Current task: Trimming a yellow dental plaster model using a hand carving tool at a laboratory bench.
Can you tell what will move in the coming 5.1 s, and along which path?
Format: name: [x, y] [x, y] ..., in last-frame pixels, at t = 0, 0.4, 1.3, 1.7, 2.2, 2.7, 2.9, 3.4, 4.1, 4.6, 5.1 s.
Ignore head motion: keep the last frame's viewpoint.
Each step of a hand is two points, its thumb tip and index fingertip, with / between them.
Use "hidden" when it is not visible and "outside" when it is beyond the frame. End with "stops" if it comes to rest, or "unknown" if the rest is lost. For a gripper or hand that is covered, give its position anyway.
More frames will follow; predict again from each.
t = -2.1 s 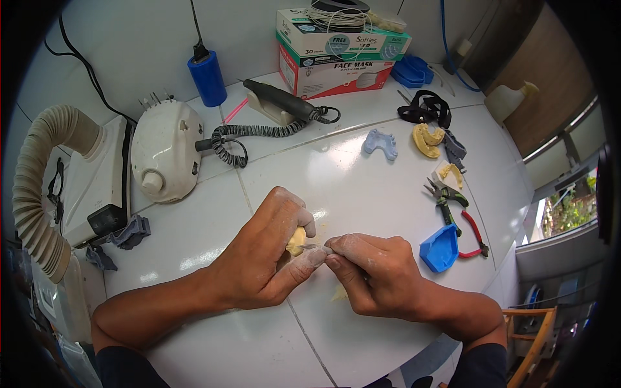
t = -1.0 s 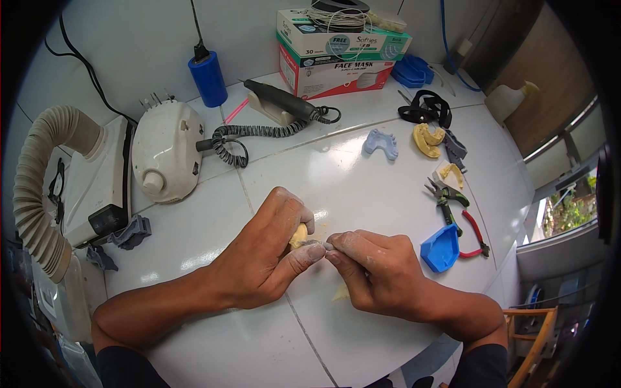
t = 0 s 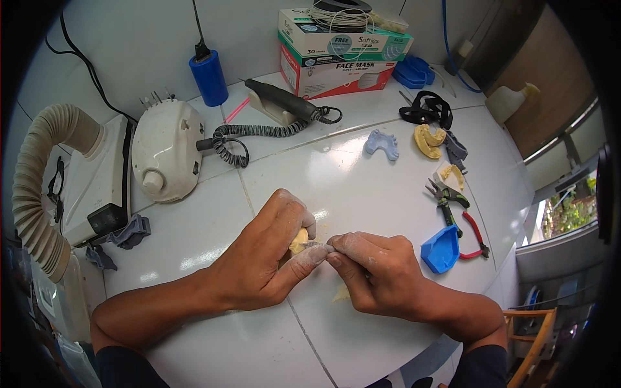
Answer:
left hand: [321, 255]/[310, 233] [324, 267]/[312, 232] [322, 270]/[312, 240] [323, 266]/[310, 236] [319, 267]/[314, 228] [318, 254]/[323, 214] [317, 248]/[324, 216] [318, 252]/[324, 223] [321, 257]/[324, 226] [320, 256]/[318, 236] [323, 252]/[314, 232]
right hand: [330, 259]/[333, 252] [328, 265]/[332, 259] [327, 266]/[331, 261] [327, 263]/[331, 257] [325, 263]/[326, 250] [328, 254]/[332, 245] [329, 249]/[333, 239] [331, 252]/[333, 241] stops

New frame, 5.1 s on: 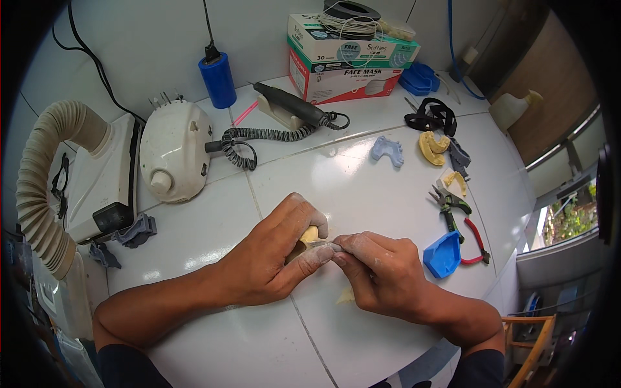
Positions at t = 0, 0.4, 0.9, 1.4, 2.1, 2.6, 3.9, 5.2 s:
metal hand carving tool: [331, 244] [329, 246] [330, 247] [330, 246] [330, 246] [330, 247] [331, 248] [344, 239]
left hand: [328, 255]/[320, 235] [329, 255]/[322, 230] [330, 256]/[321, 236] [328, 255]/[320, 234] [330, 255]/[322, 233] [332, 257]/[320, 232] [330, 259]/[320, 236] [326, 264]/[336, 232]
right hand: [334, 257]/[336, 247] [334, 258]/[337, 251] [333, 260]/[336, 251] [335, 257]/[337, 248] [335, 258]/[336, 250] [335, 258]/[336, 250] [335, 260]/[335, 249] [345, 250]/[344, 238]

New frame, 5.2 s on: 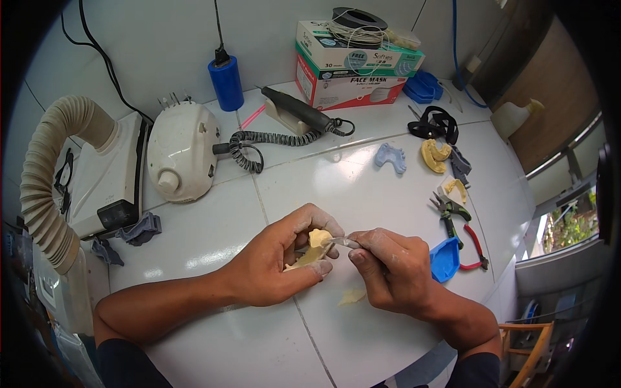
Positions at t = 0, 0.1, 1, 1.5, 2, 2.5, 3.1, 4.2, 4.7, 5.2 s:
metal hand carving tool: [347, 242] [349, 240] [334, 250] stops
left hand: [329, 267]/[339, 235] [329, 260]/[340, 232] [331, 256]/[334, 235] [328, 253]/[334, 228] [331, 258]/[334, 230] [330, 257]/[331, 230] [336, 259]/[330, 235] [335, 258]/[332, 236] [337, 257]/[329, 243] [338, 259]/[330, 245]
right hand: [348, 253]/[347, 242] [354, 250]/[352, 241] [338, 260]/[341, 250] stops

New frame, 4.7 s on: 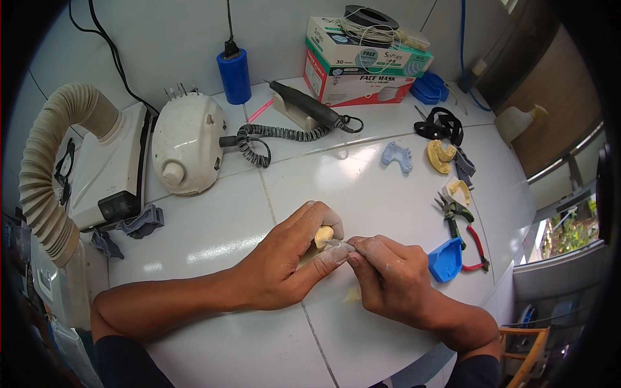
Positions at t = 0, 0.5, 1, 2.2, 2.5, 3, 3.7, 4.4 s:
yellow dental plaster model: [321, 239] [322, 239] [323, 237] [324, 249] stops
left hand: [343, 254]/[335, 240] [344, 256]/[336, 241] [339, 254]/[344, 220] [342, 260]/[334, 244] [343, 258]/[335, 243] [344, 257]/[335, 246] stops
right hand: [347, 256]/[349, 244] [347, 256]/[347, 245] [348, 255]/[350, 246] [346, 258]/[355, 257] stops

